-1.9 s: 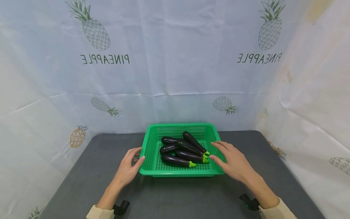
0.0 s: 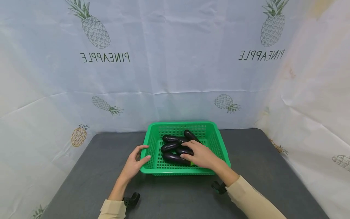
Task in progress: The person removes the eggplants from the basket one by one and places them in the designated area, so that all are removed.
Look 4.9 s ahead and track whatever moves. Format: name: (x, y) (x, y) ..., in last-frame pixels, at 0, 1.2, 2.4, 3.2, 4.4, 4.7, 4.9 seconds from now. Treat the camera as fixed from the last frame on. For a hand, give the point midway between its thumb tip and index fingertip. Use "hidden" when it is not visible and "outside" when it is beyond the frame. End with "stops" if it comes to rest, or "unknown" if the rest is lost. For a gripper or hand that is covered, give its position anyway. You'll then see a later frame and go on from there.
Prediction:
dark purple eggplant: (178, 159) (176, 159) (175, 160) (174, 161) (183, 157) (190, 155) (195, 152)
right hand: (181, 152) (176, 160) (175, 164) (174, 161) (185, 159) (193, 157) (198, 154)

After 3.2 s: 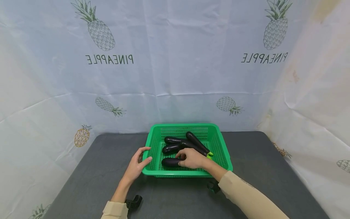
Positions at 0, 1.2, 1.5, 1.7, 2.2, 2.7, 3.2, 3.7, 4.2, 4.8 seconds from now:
dark purple eggplant: (176, 162) (185, 158) (192, 156) (197, 154) (213, 143) (227, 137) (236, 136) (241, 139) (240, 148) (240, 151)
right hand: (176, 163) (187, 160) (195, 159) (200, 156) (217, 145) (232, 138) (241, 137) (246, 140) (244, 150) (244, 153)

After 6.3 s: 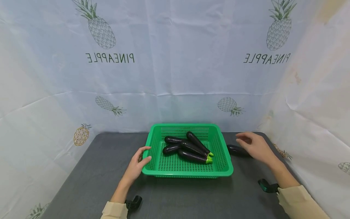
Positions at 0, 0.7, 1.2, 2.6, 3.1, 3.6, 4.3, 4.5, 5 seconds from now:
dark purple eggplant: (194, 157) (194, 157) (194, 157) (194, 157) (191, 156) (189, 163) (184, 168) stops
right hand: (239, 140) (225, 139) (210, 143) (191, 155) (191, 157) (190, 161) (185, 167) (184, 169) (185, 171)

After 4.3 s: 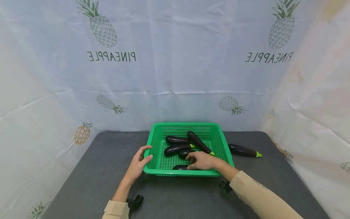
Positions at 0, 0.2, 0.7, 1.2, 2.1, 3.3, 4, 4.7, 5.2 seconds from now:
dark purple eggplant: (186, 167) (186, 167) (187, 167) (191, 166) (200, 152) (234, 143) (245, 146) (244, 154) (243, 157)
right hand: (186, 166) (186, 168) (186, 170) (188, 167) (199, 152) (235, 143) (247, 146) (243, 155) (242, 158)

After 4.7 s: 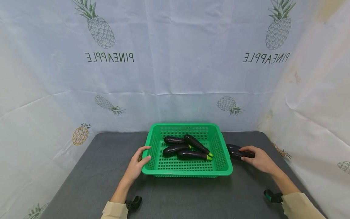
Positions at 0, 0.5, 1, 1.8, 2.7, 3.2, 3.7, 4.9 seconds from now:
right hand: (242, 155) (240, 158) (240, 158) (243, 144) (223, 136) (212, 135) (202, 131) (190, 133)

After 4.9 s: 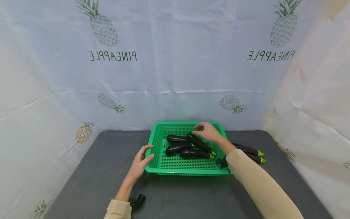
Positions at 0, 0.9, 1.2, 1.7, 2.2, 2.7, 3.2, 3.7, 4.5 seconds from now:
dark purple eggplant: (200, 143) (200, 143) (199, 143) (199, 138) (200, 134) (206, 132) (216, 132) (229, 137) (245, 145)
right hand: (193, 132) (194, 138) (193, 138) (190, 133) (193, 130) (199, 128) (212, 130) (226, 135) (243, 145)

